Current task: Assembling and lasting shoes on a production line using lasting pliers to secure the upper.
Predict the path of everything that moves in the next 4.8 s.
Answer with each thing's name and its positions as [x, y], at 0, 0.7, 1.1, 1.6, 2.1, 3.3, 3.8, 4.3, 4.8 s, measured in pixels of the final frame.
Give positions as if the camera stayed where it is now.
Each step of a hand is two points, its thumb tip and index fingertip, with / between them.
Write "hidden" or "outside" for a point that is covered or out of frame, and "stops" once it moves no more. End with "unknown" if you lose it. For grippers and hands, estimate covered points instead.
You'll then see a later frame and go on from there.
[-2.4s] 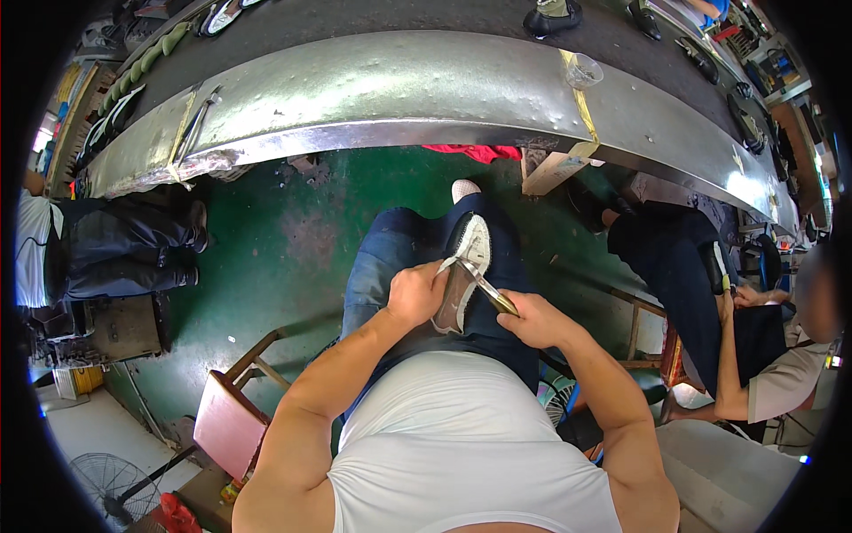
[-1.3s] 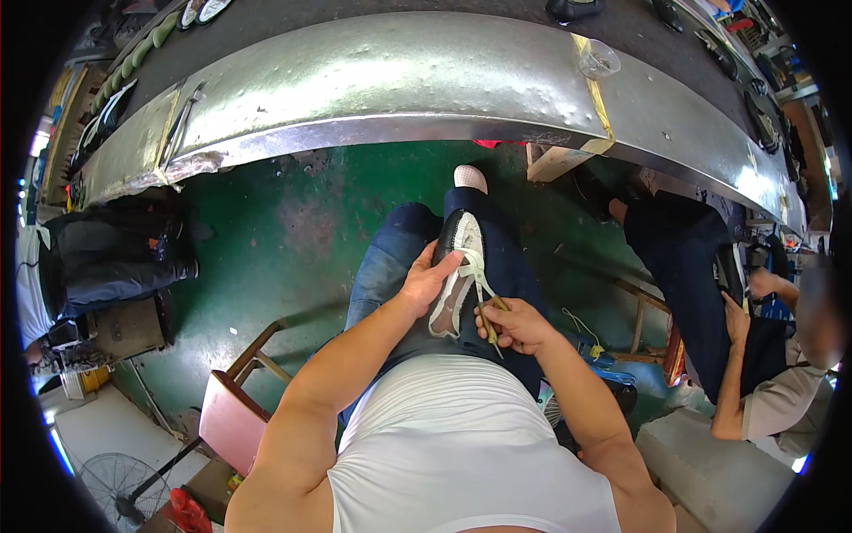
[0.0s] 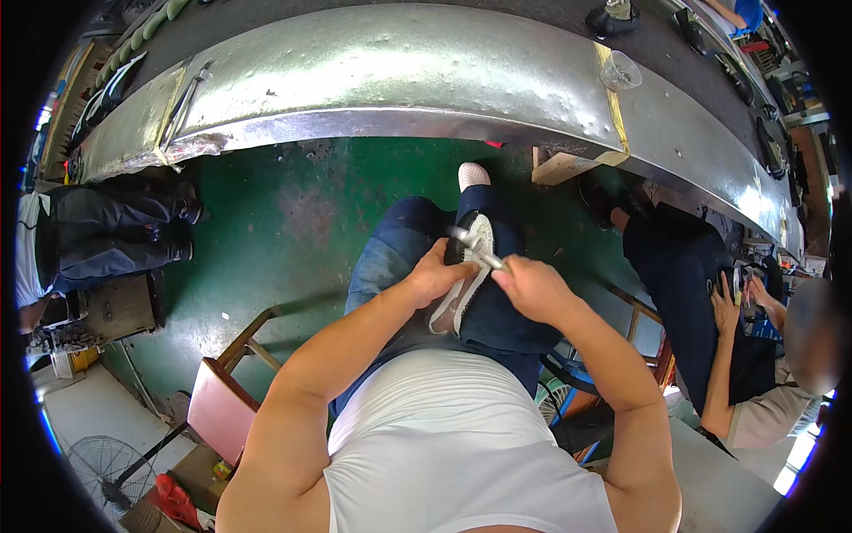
metal lasting pliers: [485, 256] [482, 297] [486, 284] [519, 290] [499, 293] [523, 119] [558, 160] [564, 168] [548, 156]
black loafer on a green last: [461, 276] [465, 268] [467, 263] [455, 217] [413, 107] outside outside stops
left hand: [475, 266]/[463, 247] [459, 298]/[435, 253] [463, 305]/[436, 249] [411, 257]/[444, 208] [375, 94]/[432, 92] outside outside outside outside
right hand: [495, 270]/[509, 273] [492, 314]/[507, 311] [496, 309]/[511, 306] [525, 314]/[527, 320] [510, 313]/[519, 305] [539, 122]/[555, 99] [567, 155]/[583, 124] [567, 158]/[584, 127] [555, 149]/[572, 123]

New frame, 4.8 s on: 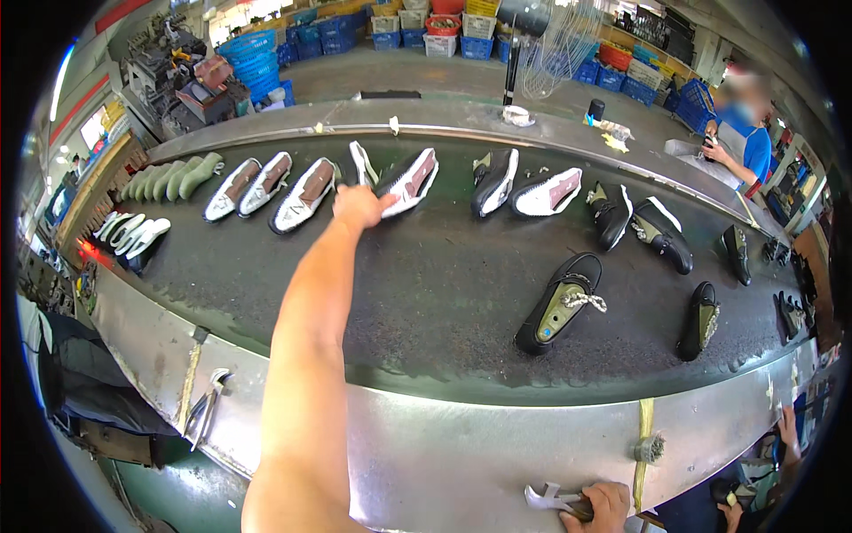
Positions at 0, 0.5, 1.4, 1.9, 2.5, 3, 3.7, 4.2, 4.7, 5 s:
metal lasting pliers: [559, 501] [556, 520] outside outside outside outside outside stops
black loafer on a green last: [407, 183] [350, 439] outside outside outside outside outside outside outside outside
black loafer on a green last: [359, 169] [304, 366] [275, 425] stops
left hand: [398, 200]/[365, 196] [324, 433]/[287, 416] [393, 517]/[378, 447] outside/[441, 530] outside/[446, 531] outside/[440, 519] outside outside outside outside
right hand: [564, 512]/[586, 488] [553, 500]/[574, 482] [547, 492]/[569, 474] outside outside outside outside outside outside outside

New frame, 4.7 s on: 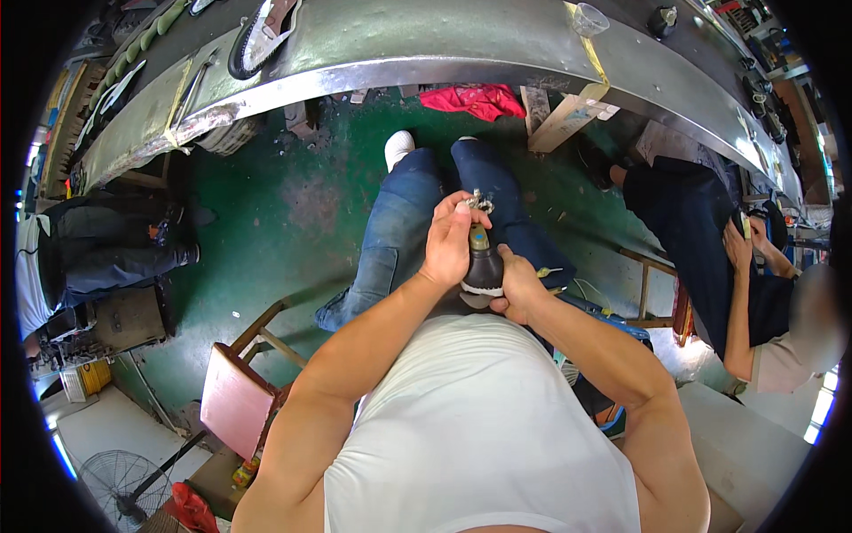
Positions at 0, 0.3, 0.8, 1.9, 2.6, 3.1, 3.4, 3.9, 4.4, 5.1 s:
metal lasting pliers: [482, 308] [482, 308] [482, 308] [482, 308] [498, 303] [495, 273] [493, 288] [472, 289] [489, 260] [489, 226]
black loafer on a green last: [481, 264] [462, 242] [457, 228] [449, 195] [454, 196] [464, 246] [468, 250] [466, 241] stops
left hand: [458, 206]/[481, 224] [434, 186]/[459, 198] [443, 175]/[460, 186] [426, 178]/[442, 166] [433, 178]/[440, 187] [441, 257]/[457, 241] [449, 292]/[445, 240] [426, 238]/[438, 238] [451, 255]/[449, 227] [464, 271]/[473, 236]
right hand: [498, 245]/[483, 264] [489, 231]/[484, 217] [472, 212]/[456, 195] [456, 214]/[461, 162] [526, 316]/[525, 284] [508, 288]/[513, 280] [516, 294]/[511, 269] [499, 298]/[501, 284] [517, 278]/[513, 255] [499, 250]/[510, 248]

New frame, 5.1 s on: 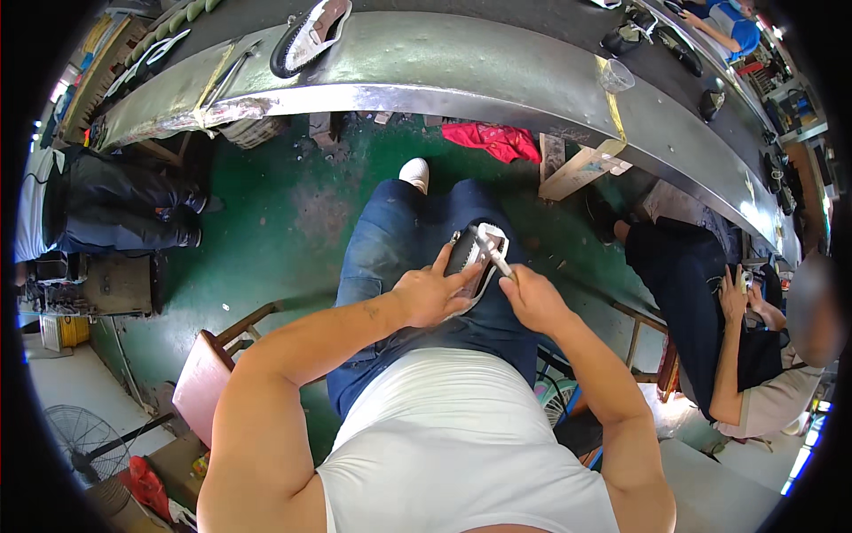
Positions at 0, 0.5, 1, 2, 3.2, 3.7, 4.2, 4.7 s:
metal lasting pliers: [497, 259] [475, 285] [520, 287] [500, 292] [498, 284] [481, 254] [482, 266] [513, 262]
black loafer on a green last: [473, 269] [464, 273] [460, 254] [476, 277] [467, 269] [466, 270] [463, 270] [427, 170]
left hand: [464, 299]/[477, 266] [449, 303]/[431, 264] [437, 286]/[431, 224] [457, 285]/[453, 284] [456, 270]/[462, 239] [461, 277]/[447, 242] [452, 304]/[440, 256] [396, 189]/[402, 158]
right hand: [501, 283]/[511, 283] [486, 313]/[498, 316] [522, 305]/[514, 310] [510, 312]/[515, 307] [500, 305]/[498, 312] [493, 264]/[501, 273] [490, 292]/[503, 296] [515, 278]/[505, 291]

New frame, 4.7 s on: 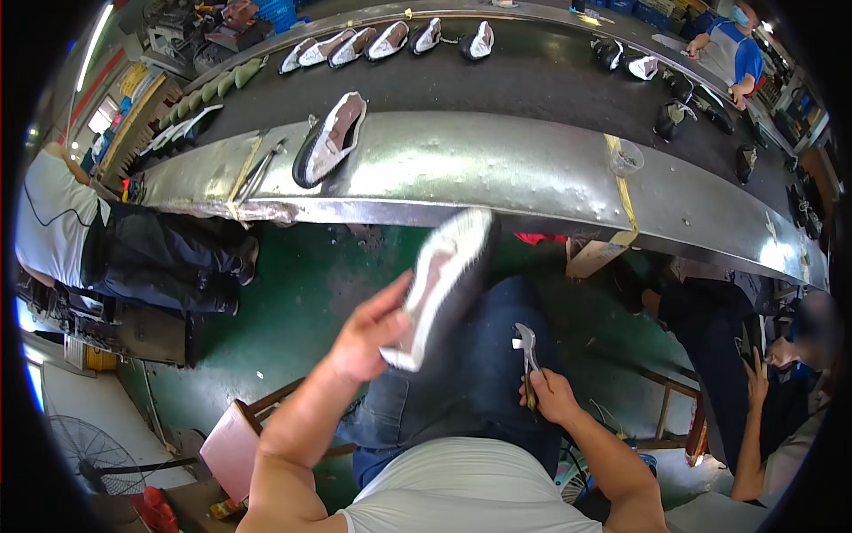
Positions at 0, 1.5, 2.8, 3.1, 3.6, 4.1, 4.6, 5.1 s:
metal lasting pliers: [530, 360] [534, 348] [487, 380] [490, 369] [493, 354] [484, 347] [520, 349] [493, 352]
black loafer on a green last: [441, 289] [515, 152] stops
black loafer on a green last: [330, 139] [330, 139] [460, 371] [464, 366] [466, 362] [462, 362] [472, 390] [472, 394]
left hand: [410, 312]/[419, 274] [414, 89]/[401, 62] [450, 340]/[458, 314] [450, 335]/[456, 306] [458, 326]/[459, 303] [451, 328]/[461, 305] [468, 420]/[465, 360] [477, 423]/[460, 364]
right hand: [533, 373]/[525, 384] [543, 355]/[524, 373] [485, 406]/[478, 402] [497, 389]/[486, 393] [492, 373]/[490, 381] [494, 372]/[501, 359] [497, 386]/[500, 364] [481, 376]/[481, 362]

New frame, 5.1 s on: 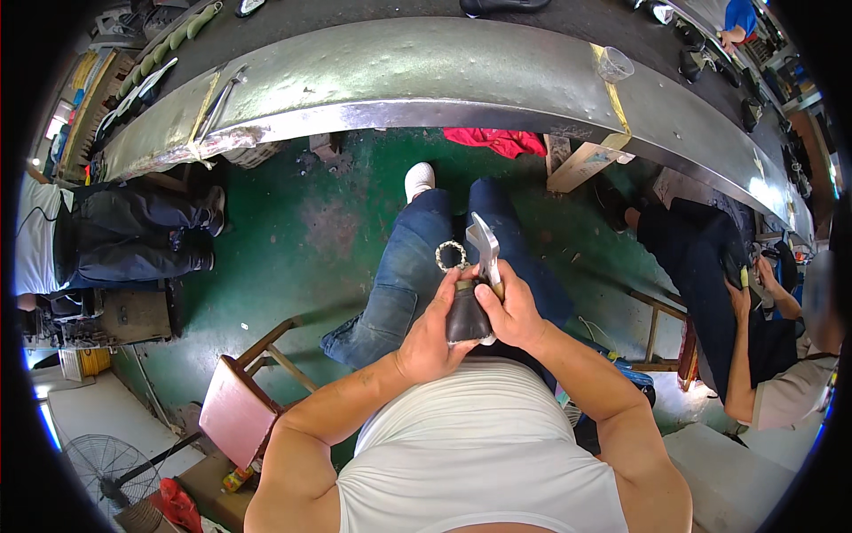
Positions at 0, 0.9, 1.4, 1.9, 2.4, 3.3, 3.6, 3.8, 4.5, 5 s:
metal lasting pliers: [489, 259] [511, 266] [507, 293] [484, 309] [515, 275] [491, 299] [543, 286] [548, 287] [520, 293] [503, 283]
black loafer on a green last: [467, 309] [471, 283] [488, 282] [479, 273] [480, 275] [478, 279] [473, 257] [479, 255] [488, 282] [478, 274]
left hand: [478, 339]/[455, 272] [452, 293]/[465, 280] [470, 323]/[462, 273] [439, 267]/[452, 267] [471, 287]/[471, 257] [467, 322]/[449, 273] [449, 288]/[436, 222] [498, 232]/[478, 196] [477, 278]/[471, 274] [478, 253]/[471, 239]
right hand: [478, 286]/[476, 270] [494, 299]/[503, 284] [529, 309]/[518, 277] [505, 330]/[508, 315] [527, 300]/[536, 300] [502, 315]/[513, 313] [543, 300]/[535, 307] [542, 307]/[537, 307] [529, 314]/[532, 316] [505, 306]/[512, 309]

